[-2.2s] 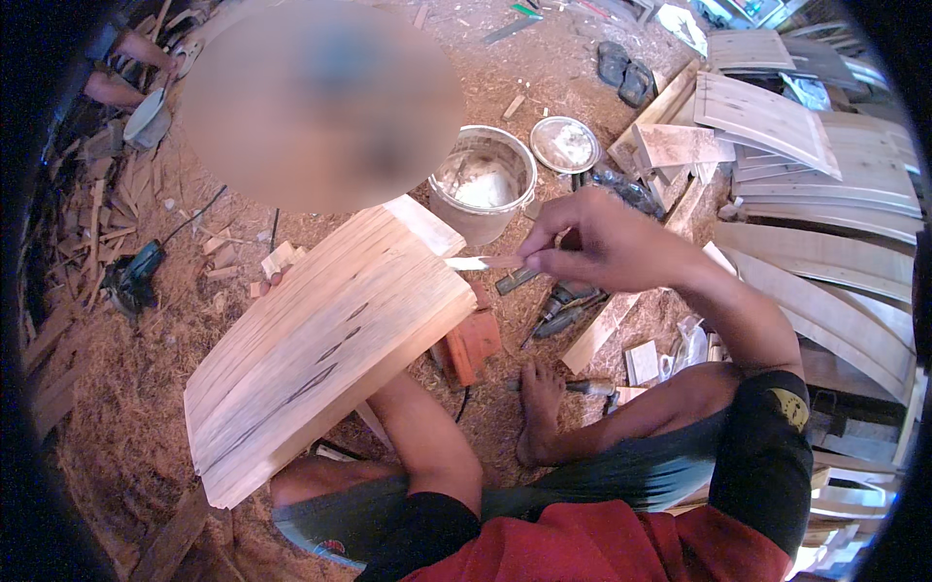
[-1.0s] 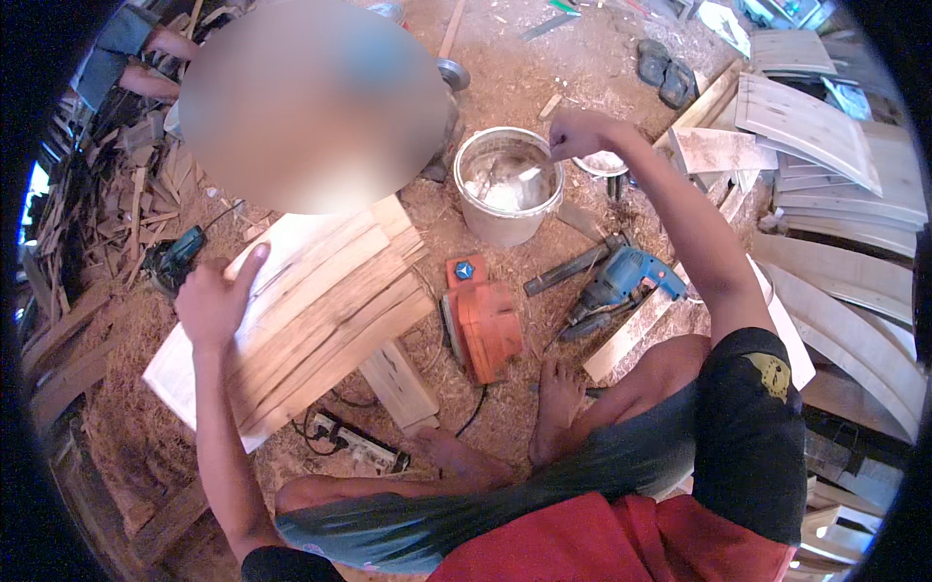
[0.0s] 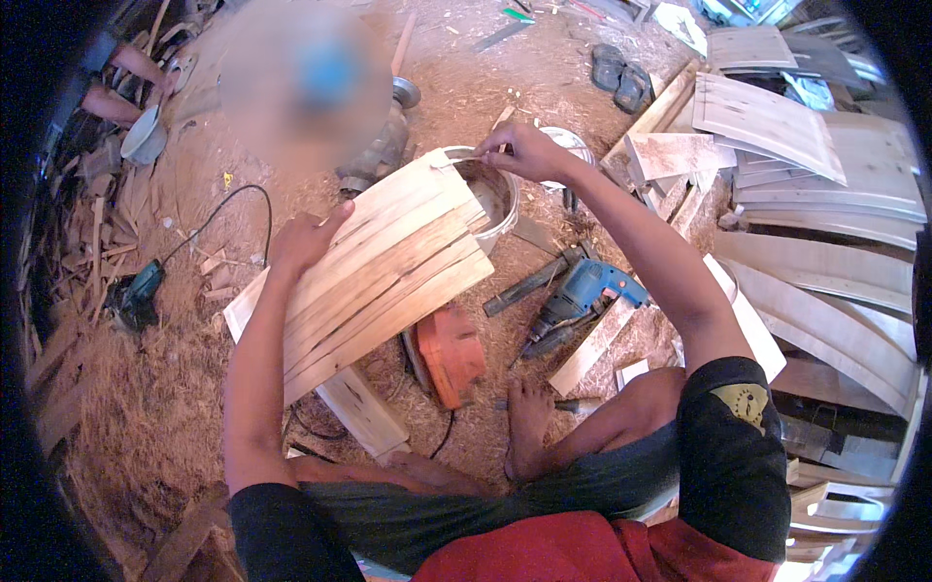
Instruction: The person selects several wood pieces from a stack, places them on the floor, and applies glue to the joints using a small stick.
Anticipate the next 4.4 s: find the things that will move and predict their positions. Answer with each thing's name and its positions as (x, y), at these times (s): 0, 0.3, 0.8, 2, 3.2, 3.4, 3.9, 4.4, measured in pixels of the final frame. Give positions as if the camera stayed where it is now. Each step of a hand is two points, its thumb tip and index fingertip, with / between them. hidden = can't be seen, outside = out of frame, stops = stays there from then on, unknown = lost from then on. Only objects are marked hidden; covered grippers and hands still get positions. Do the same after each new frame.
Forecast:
stack of curved wooden panels: (364, 274) (369, 273) (371, 274) (263, 268) (322, 255) (307, 265) (268, 248) (170, 186)
small wooden glue stick: (466, 159) (467, 150) (481, 190) (435, 153) (428, 154) (429, 205) (480, 192) (331, 246)
left hand: (352, 208)/(319, 239) (352, 209)/(321, 241) (352, 210)/(322, 239) (204, 267)/(175, 269) (256, 195)/(234, 224) (242, 202)/(223, 234) (201, 213)/(193, 256) (124, 278)/(78, 290)
right hand: (488, 160)/(480, 156) (475, 154)/(465, 151) (502, 190)/(489, 187) (460, 162)/(467, 167) (442, 166)/(432, 155) (448, 212)/(440, 205) (447, 203)/(453, 212) (317, 118)/(302, 128)

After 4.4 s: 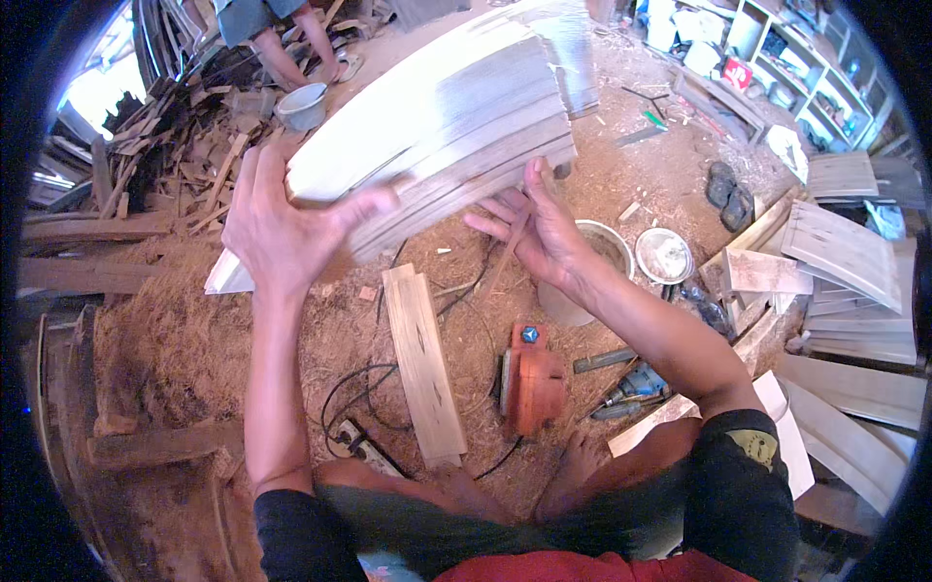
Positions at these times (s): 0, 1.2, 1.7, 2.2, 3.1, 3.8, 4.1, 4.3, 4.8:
stack of curved wooden panels: (422, 145) (399, 253) (424, 242) (441, 227) (417, 221) (419, 246) (434, 242) (447, 240) (450, 240)
small wooden glue stick: (507, 250) (578, 269) (597, 286) (623, 210) (555, 255) (586, 267) (631, 235) (619, 223) (585, 231)
left hand: (378, 177)/(302, 162) (336, 261)/(348, 239) (357, 247)/(374, 226) (378, 230)/(396, 207) (367, 232)/(388, 201) (364, 260)/(379, 234) (376, 252)/(392, 226) (386, 254)/(409, 225) (389, 256)/(417, 224)
right hand: (540, 158)/(507, 160) (594, 259)/(597, 262) (603, 271)/(605, 270) (649, 220)/(644, 220) (596, 301)/(594, 282) (603, 265)/(607, 263) (654, 233)/(657, 232) (652, 226)/(645, 223) (602, 238)/(603, 236)

